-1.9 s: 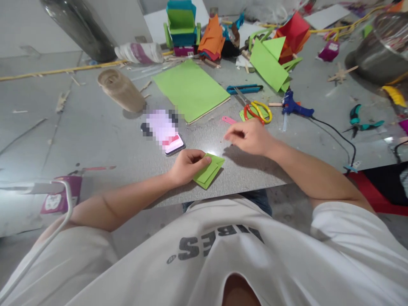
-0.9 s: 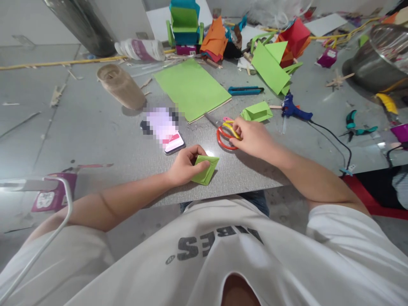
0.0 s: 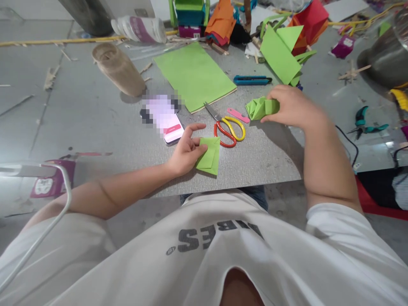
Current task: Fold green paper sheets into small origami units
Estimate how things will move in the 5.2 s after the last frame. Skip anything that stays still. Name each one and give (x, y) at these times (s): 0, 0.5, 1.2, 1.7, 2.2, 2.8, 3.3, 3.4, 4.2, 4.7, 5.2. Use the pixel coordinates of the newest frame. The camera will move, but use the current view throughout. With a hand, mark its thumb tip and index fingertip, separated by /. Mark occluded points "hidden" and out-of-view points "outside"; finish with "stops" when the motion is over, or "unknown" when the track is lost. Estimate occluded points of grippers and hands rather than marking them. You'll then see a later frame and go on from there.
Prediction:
bunch of folded green paper units: (208, 156) (211, 154) (212, 152) (212, 149) (211, 151) (208, 146) (215, 156) (216, 156) (212, 151) (210, 152) (217, 157)
folded green paper unit: (270, 106) (238, 151) (223, 138) (215, 141) hidden hidden hidden hidden hidden hidden hidden
folded green paper unit: (260, 108) (272, 123) (272, 123) (272, 123) (272, 123) (274, 123) (227, 145) (226, 145) hidden hidden hidden
folded green paper unit: (253, 110) (253, 110) (253, 110) (253, 110) (253, 110) (253, 110) (253, 110) (253, 110) (253, 104) (210, 145) hidden
left hand: (212, 149)/(204, 128) (213, 145)/(203, 136) (217, 142)/(214, 136) (218, 149)/(211, 144) (216, 153)/(215, 144) (213, 144)/(210, 138) (217, 148)/(221, 149) (219, 150)/(222, 150) (213, 148)/(218, 142) (209, 136)/(215, 141) unknown
right hand: (256, 124)/(265, 109) (236, 146)/(226, 144) (210, 147)/(213, 130) (216, 154)/(220, 139) (237, 158)/(232, 142) (267, 122)/(268, 121) (219, 151)/(215, 133) (216, 150)/(215, 137) (255, 105)/(246, 107) (219, 155)/(205, 159) (210, 153)/(215, 151)

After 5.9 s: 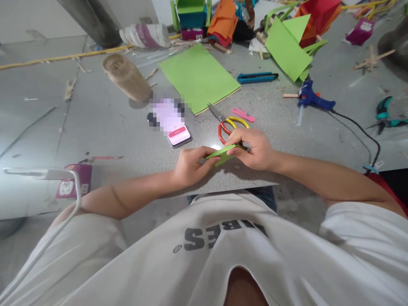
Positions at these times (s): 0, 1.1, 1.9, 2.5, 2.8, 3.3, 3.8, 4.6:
scissors with red and yellow handles: (227, 124) (227, 124) (227, 130) (322, 57) (307, 68) (271, 110) (273, 112) (282, 108)
bunch of folded green paper units: (222, 154) (210, 151) (226, 150) (286, 114) (292, 97) (282, 110) (283, 105) (283, 105)
left hand: (219, 156)/(215, 160) (213, 164)/(205, 141) (202, 147)/(197, 136) (220, 115)/(215, 109) (231, 102)/(228, 96) (246, 103)/(249, 101) (237, 120)/(246, 112) (203, 107)/(205, 95)
right hand: (224, 156)/(225, 153) (214, 169)/(205, 147) (229, 138)/(226, 121) (289, 68)/(289, 60) (267, 90)/(282, 66) (263, 119)/(264, 104) (262, 122)/(264, 117) (249, 100)/(250, 101)

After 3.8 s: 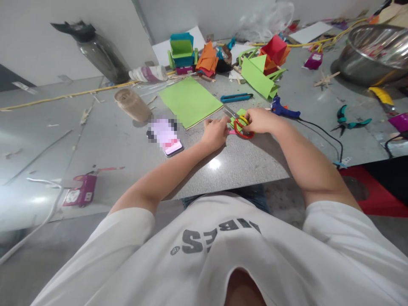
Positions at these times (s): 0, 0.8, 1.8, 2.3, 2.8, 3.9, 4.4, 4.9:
left hand: (222, 132)/(230, 125) (194, 123)/(195, 114) (180, 121)/(192, 114) (176, 117)/(187, 110) (175, 115)/(186, 109) (191, 122)/(199, 115) (195, 121)/(196, 120) (193, 119)/(194, 118)
right hand: (244, 132)/(245, 128) (230, 115)/(231, 116) (203, 110)/(199, 114) (207, 113)/(204, 118) (206, 117)/(205, 123) (206, 116)/(203, 113) (208, 110)/(210, 110) (212, 97)/(216, 99)

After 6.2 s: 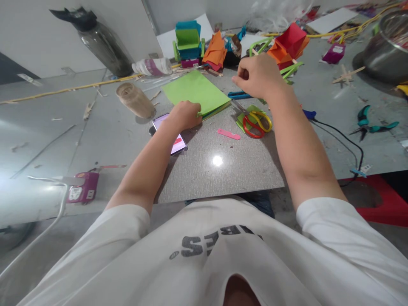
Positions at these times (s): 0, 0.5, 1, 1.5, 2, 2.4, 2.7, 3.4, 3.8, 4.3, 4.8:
left hand: (196, 118)/(196, 115) (195, 112)/(194, 116) (196, 115)/(197, 112) (193, 113)/(193, 115) (196, 121)/(199, 113) (196, 124)/(198, 112) (194, 125)/(198, 111) (197, 120)/(199, 113) (198, 123)/(199, 111) (190, 110)/(196, 102) (197, 122)/(198, 110)
right hand: (226, 77)/(228, 84) (213, 107)/(213, 109) (211, 115)/(205, 113) (204, 115)/(204, 117) (207, 117)/(206, 116) (207, 116)/(207, 115) (210, 114)/(208, 115) (208, 116)/(209, 115) (210, 116)/(208, 119) (211, 119)/(208, 122) (207, 110)/(207, 113)

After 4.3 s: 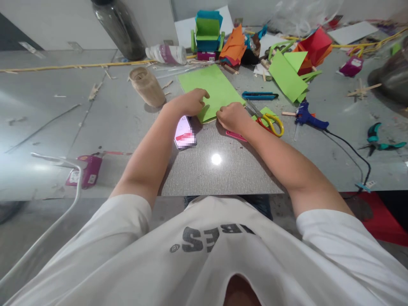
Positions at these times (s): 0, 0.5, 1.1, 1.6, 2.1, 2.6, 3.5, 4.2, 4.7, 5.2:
left hand: (202, 105)/(208, 97) (207, 118)/(209, 106) (206, 115)/(207, 107) (205, 114)/(207, 107) (201, 108)/(207, 106) (199, 111)/(207, 105) stops
right hand: (222, 116)/(218, 120) (220, 107)/(218, 110) (221, 113)/(221, 113) (222, 108)/(218, 111) (217, 111)/(216, 112) (212, 115)/(214, 110) (226, 110)/(220, 112) (213, 111)/(211, 114) stops

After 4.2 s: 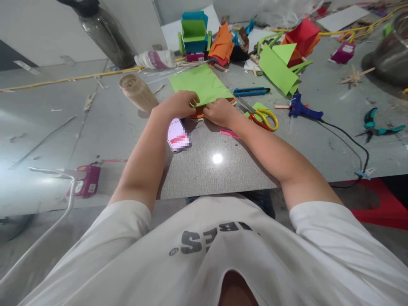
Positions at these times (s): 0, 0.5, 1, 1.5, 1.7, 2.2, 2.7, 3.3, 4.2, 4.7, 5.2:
orange paper sheet: (201, 113) (201, 113) (200, 113) (205, 115) (204, 114) (203, 112) (203, 114) (203, 114) (207, 114) (208, 117) (205, 110)
left hand: (193, 113)/(198, 105) (194, 114)/(198, 105) (194, 113)/(198, 105) (195, 115)/(199, 110) (197, 115)/(199, 106) (179, 118)/(179, 101) (184, 113)/(177, 93) (185, 118)/(181, 96) (178, 107)/(172, 88) (180, 104)/(173, 85) (186, 123)/(182, 96)
right hand: (206, 111)/(205, 114) (205, 111)/(205, 112) (207, 110)/(205, 111) (212, 119)/(208, 115) (210, 118)/(203, 113) (213, 121)/(211, 122) (212, 119)/(209, 120) (211, 119)/(208, 120) (220, 117)/(220, 119) (217, 120)/(222, 119) (212, 111)/(224, 113)

